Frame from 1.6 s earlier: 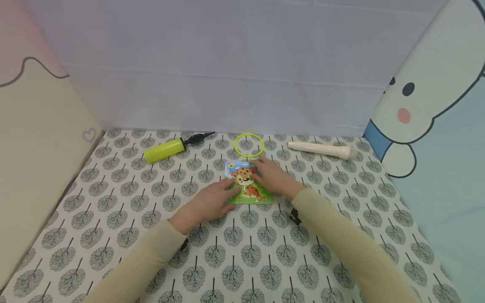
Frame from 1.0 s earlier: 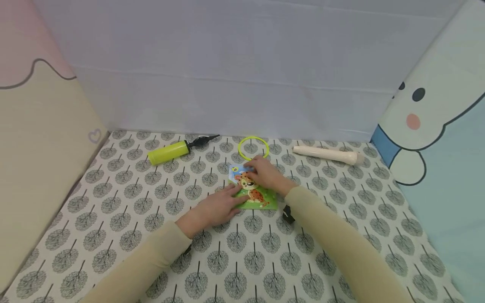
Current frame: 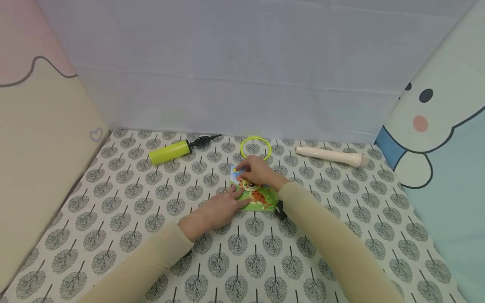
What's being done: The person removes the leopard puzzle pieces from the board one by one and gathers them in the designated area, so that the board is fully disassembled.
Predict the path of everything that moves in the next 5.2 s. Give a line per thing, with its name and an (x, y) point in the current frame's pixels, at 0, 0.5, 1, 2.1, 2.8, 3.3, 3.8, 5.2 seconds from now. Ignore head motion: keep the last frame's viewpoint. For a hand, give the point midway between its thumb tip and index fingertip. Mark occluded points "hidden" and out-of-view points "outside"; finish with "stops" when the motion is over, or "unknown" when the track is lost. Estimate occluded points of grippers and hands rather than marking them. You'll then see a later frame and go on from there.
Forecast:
puzzle piece with yellow bird: (239, 173) (239, 174) (241, 175) (282, 175) stops
right hand: (236, 173) (236, 173) (236, 169) (277, 167) (278, 170) (278, 170) (261, 169) (245, 171)

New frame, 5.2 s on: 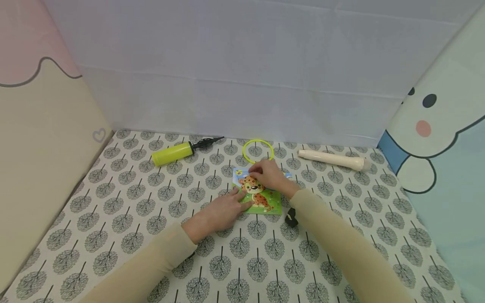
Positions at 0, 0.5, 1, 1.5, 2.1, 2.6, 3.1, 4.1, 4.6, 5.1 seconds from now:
puzzle piece with leopard forehead: (253, 177) (253, 176) (253, 177) (255, 177) (279, 177) (299, 179) (303, 179) (301, 180) (306, 178) (306, 178)
right hand: (248, 173) (248, 172) (248, 171) (252, 168) (274, 169) (293, 170) (299, 172) (296, 173) (293, 170) (274, 171)

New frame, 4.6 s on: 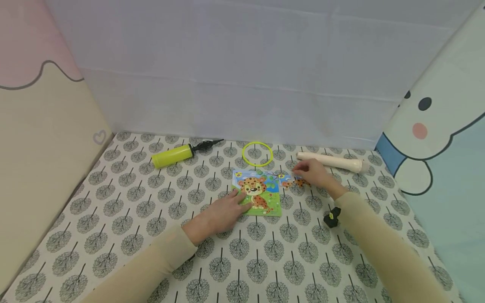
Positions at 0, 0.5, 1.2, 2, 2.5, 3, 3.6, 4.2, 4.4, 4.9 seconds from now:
right hand: (292, 172) (273, 173) (262, 176) stops

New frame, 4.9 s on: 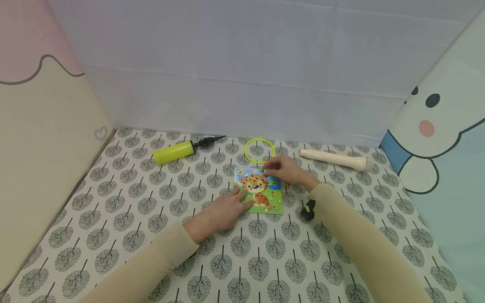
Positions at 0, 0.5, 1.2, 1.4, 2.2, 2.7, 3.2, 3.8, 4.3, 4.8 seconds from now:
puzzle piece with green leaves: (270, 176) (274, 177) (312, 178) (320, 180) (323, 182) stops
right hand: (262, 171) (270, 168) (306, 169) (313, 170) (317, 172) (317, 173) (317, 173) (305, 169) (265, 177) (243, 181)

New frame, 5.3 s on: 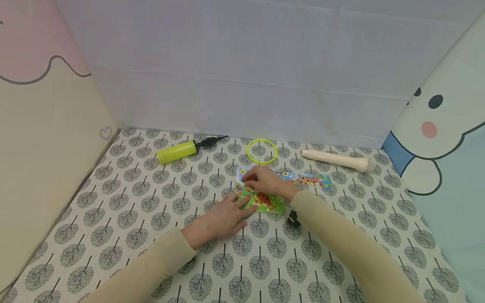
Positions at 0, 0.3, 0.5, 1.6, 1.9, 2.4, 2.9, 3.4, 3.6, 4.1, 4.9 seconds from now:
puzzle piece with leopard cheek: (243, 186) (244, 186) (243, 186) (243, 186) (248, 182) (274, 185) (292, 191) (292, 191) (292, 192) (292, 192) hidden
right hand: (242, 183) (241, 183) (242, 183) (242, 181) (245, 175) (270, 178) (288, 184) (289, 187) (289, 188) (289, 187) (266, 184)

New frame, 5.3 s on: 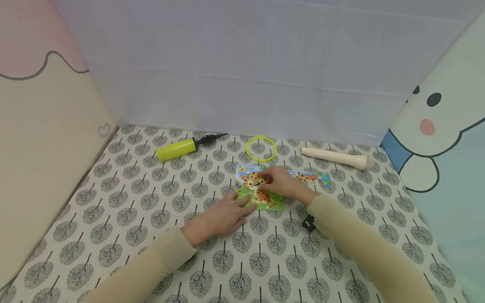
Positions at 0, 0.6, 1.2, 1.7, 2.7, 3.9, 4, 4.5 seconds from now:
puzzle piece with leopard face: (258, 185) (259, 185) (259, 184) (260, 181) (301, 188) (308, 191) stops
right hand: (256, 182) (257, 179) (257, 176) (258, 172) (299, 180) (305, 183) stops

